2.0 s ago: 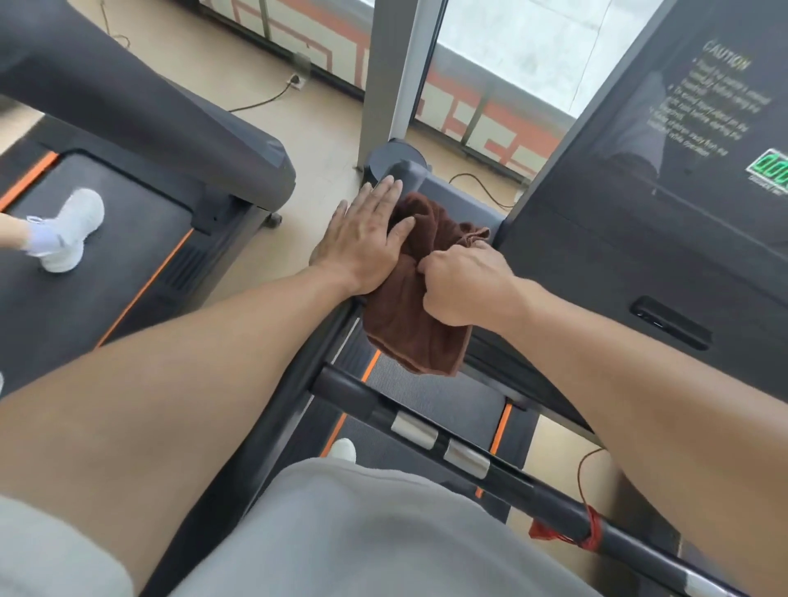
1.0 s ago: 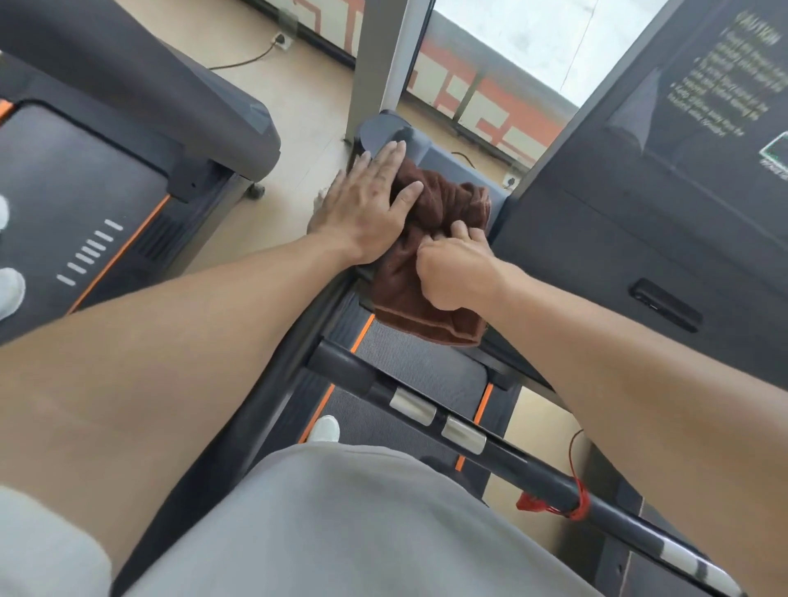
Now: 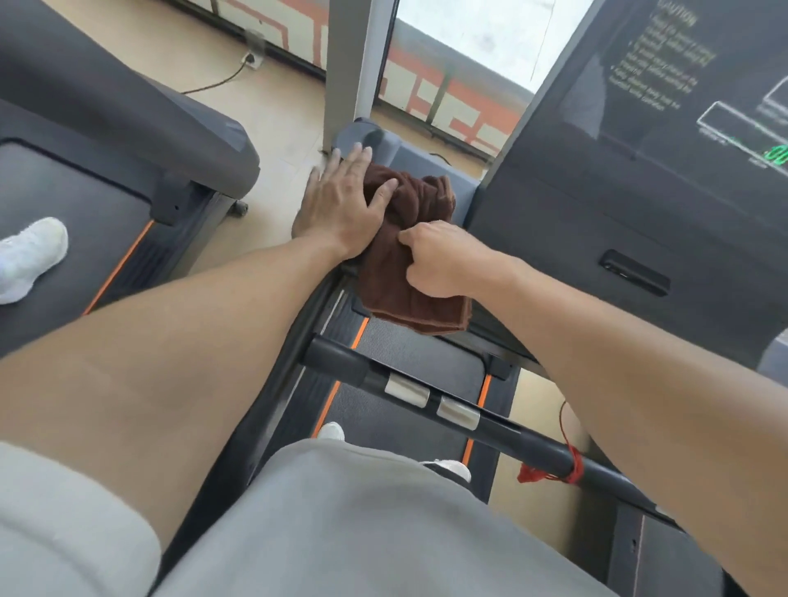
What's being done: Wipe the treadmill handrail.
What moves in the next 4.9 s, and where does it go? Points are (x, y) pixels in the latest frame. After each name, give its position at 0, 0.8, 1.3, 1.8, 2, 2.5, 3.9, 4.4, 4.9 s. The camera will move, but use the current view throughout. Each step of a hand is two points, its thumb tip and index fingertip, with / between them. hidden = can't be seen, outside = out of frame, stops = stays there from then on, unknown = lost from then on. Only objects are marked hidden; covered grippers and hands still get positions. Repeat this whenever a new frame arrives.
brown cleaning cloth: (406, 252) (561, 351) outside outside outside outside outside outside outside
left hand: (388, 181)/(365, 155) (564, 301)/(541, 337) outside outside outside outside outside outside outside/(753, 553)
right hand: (419, 265)/(405, 254) (559, 363)/(592, 340) outside outside outside outside outside outside outside

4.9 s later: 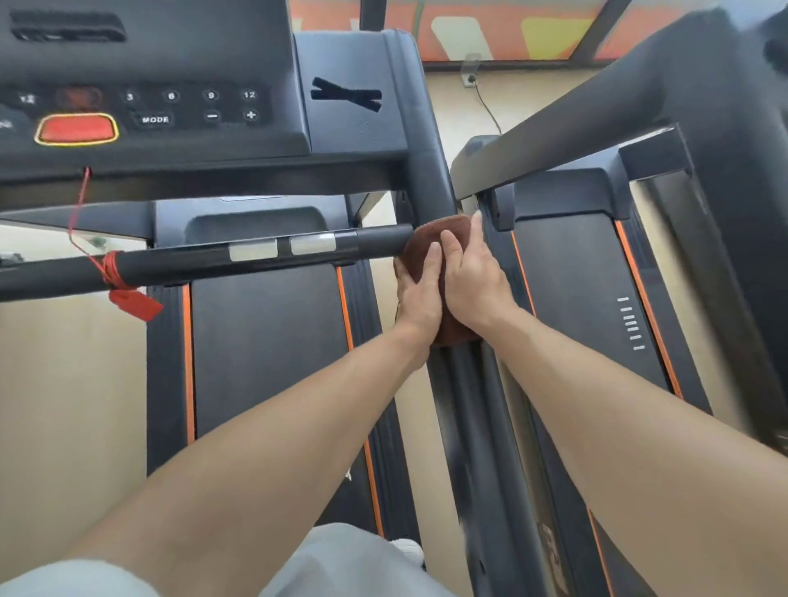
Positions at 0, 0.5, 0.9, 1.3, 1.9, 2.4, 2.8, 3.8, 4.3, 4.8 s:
brown cleaning cloth: (441, 271) (419, 297) (483, 478) outside (477, 441) (444, 285) (446, 303) outside outside (545, 565)
left hand: (440, 241)/(412, 250) (421, 311)/(438, 319) (490, 482)/(449, 439) outside/(457, 568) (488, 423)/(438, 388) (439, 255)/(407, 253) (441, 280)/(409, 275) outside/(474, 578) (456, 580)/(449, 553) outside
right hand: (449, 231)/(478, 209) (416, 286)/(395, 259) (505, 460)/(513, 411) (554, 596)/(567, 537) (523, 422)/(497, 412) (474, 248)/(461, 257) (469, 270)/(465, 267) outside/(519, 586) outside/(558, 578) (635, 585)/(649, 596)

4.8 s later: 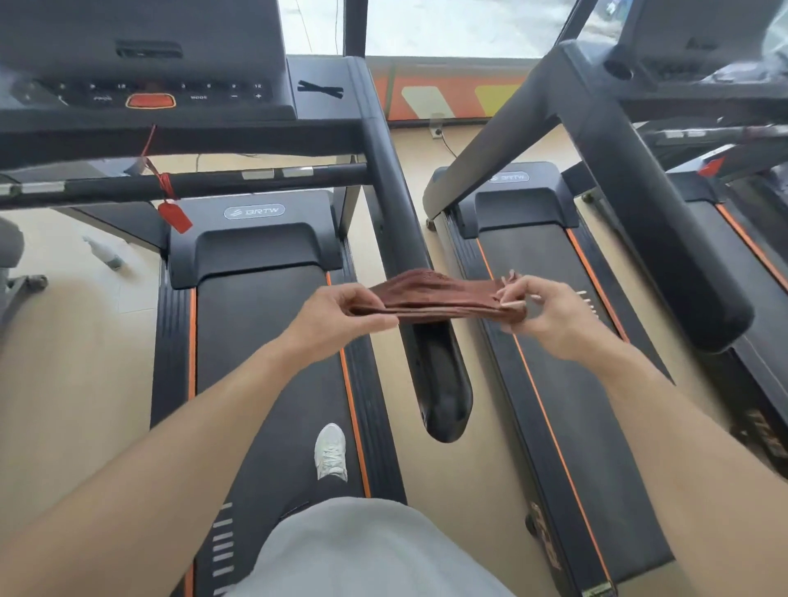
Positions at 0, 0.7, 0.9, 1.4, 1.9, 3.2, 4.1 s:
brown cleaning cloth: (437, 298) (420, 303) (412, 277) (388, 199) (372, 185) (431, 276) (408, 262)
left hand: (395, 320)/(386, 318) (412, 286)/(390, 284) (399, 263)/(384, 262) (372, 184)/(374, 201) (370, 196)/(365, 210) (430, 286)/(425, 251) (366, 180)/(365, 197)
right hand: (505, 330)/(503, 313) (426, 294)/(435, 287) (415, 268)/(434, 255) (389, 192)/(390, 166) (384, 166)/(393, 149) (477, 274)/(470, 284) (461, 292)/(462, 295)

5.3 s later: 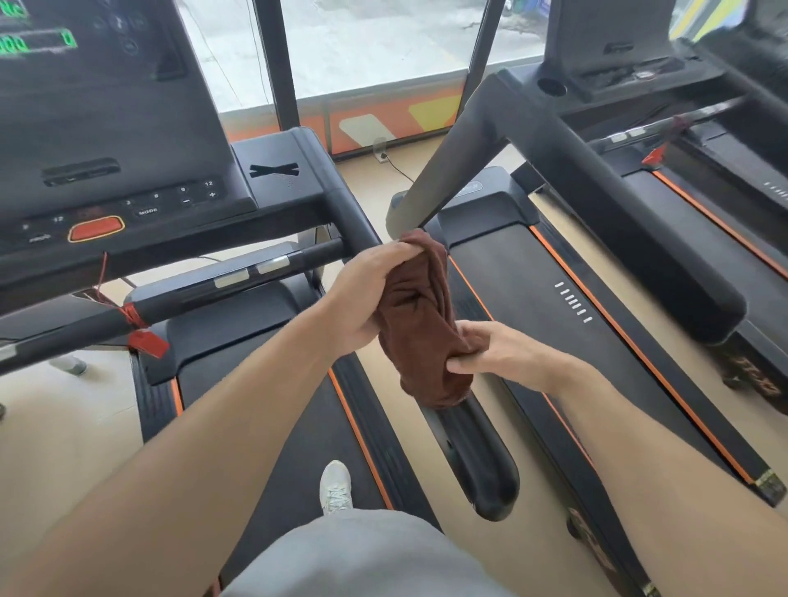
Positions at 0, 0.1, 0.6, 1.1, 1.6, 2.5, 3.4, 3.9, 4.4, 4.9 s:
brown cleaning cloth: (421, 320) (420, 320) (443, 303) (427, 285) (397, 335) (452, 280) (442, 224) (411, 212) (412, 348) (420, 353)
left hand: (417, 253)/(433, 261) (405, 239)/(420, 238) (424, 220)/(431, 213) (386, 242)/(401, 232) (348, 345)/(359, 359) (366, 275)/(332, 244) (325, 189)/(313, 165) (301, 151)/(282, 166) (385, 429)/(369, 424) (385, 386)/(376, 383)
right hand: (442, 360)/(434, 351) (446, 355)/(429, 350) (471, 291)/(464, 302) (474, 215)/(484, 185) (427, 319)/(431, 337) (546, 190)/(543, 210) (576, 112)/(582, 134) (547, 99)/(543, 128) (526, 366)/(532, 373) (461, 342)/(465, 339)

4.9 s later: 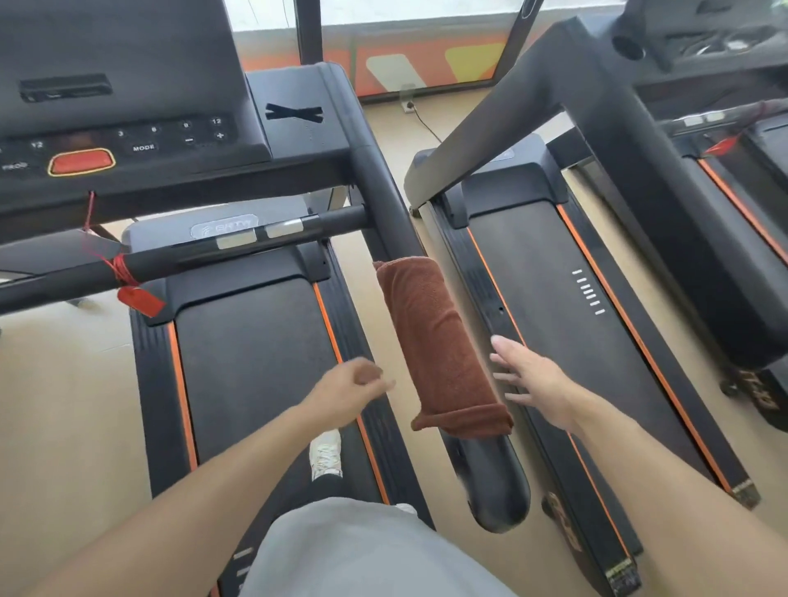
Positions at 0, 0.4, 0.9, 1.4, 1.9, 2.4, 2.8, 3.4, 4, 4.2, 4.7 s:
brown cleaning cloth: (438, 347) (429, 355) (438, 368) (400, 281) (335, 164) (310, 114) (305, 138) (305, 111) (324, 121) (302, 114) (314, 88)
left hand: (399, 382)/(387, 374) (401, 284)/(393, 290) (445, 321)/(410, 328) (427, 236)/(404, 278) (307, 117)/(311, 89) (275, 16)/(271, 13) outside outside outside outside (277, 13)/(293, 34)
right hand: (488, 343)/(489, 337) (428, 367)/(463, 323) (437, 406)/(485, 346) (406, 289)/(429, 247) (339, 158)/(350, 132) (266, 75)/(267, 56) (280, 131)/(278, 107) (267, 66)/(277, 62) (297, 137)/(311, 121) (269, 111)/(270, 88) (324, 89)/(335, 70)

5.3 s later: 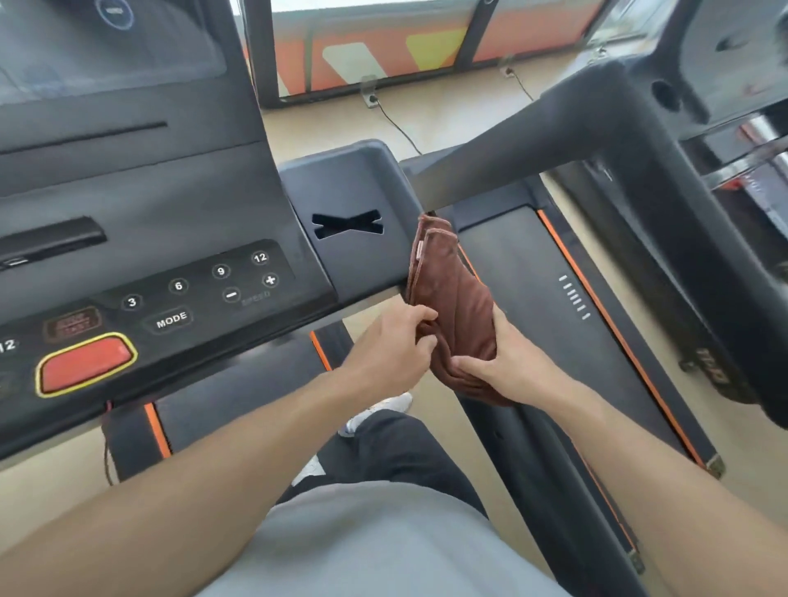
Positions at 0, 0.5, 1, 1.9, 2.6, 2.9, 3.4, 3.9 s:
brown cleaning cloth: (456, 308) (422, 269) (482, 367) (534, 468) (473, 357) (478, 378) (584, 547) outside
left hand: (431, 334)/(436, 313) (415, 348)/(402, 321) (499, 453)/(483, 395) (522, 451)/(480, 420) (458, 369)/(447, 353) (476, 401)/(453, 378) (574, 561)/(530, 519) outside
right hand: (449, 360)/(483, 295) (403, 302)/(441, 219) (494, 429)/(514, 345) (554, 475)/(554, 425) (470, 381)/(455, 328) (488, 404)/(492, 341) (608, 579)/(608, 501) outside

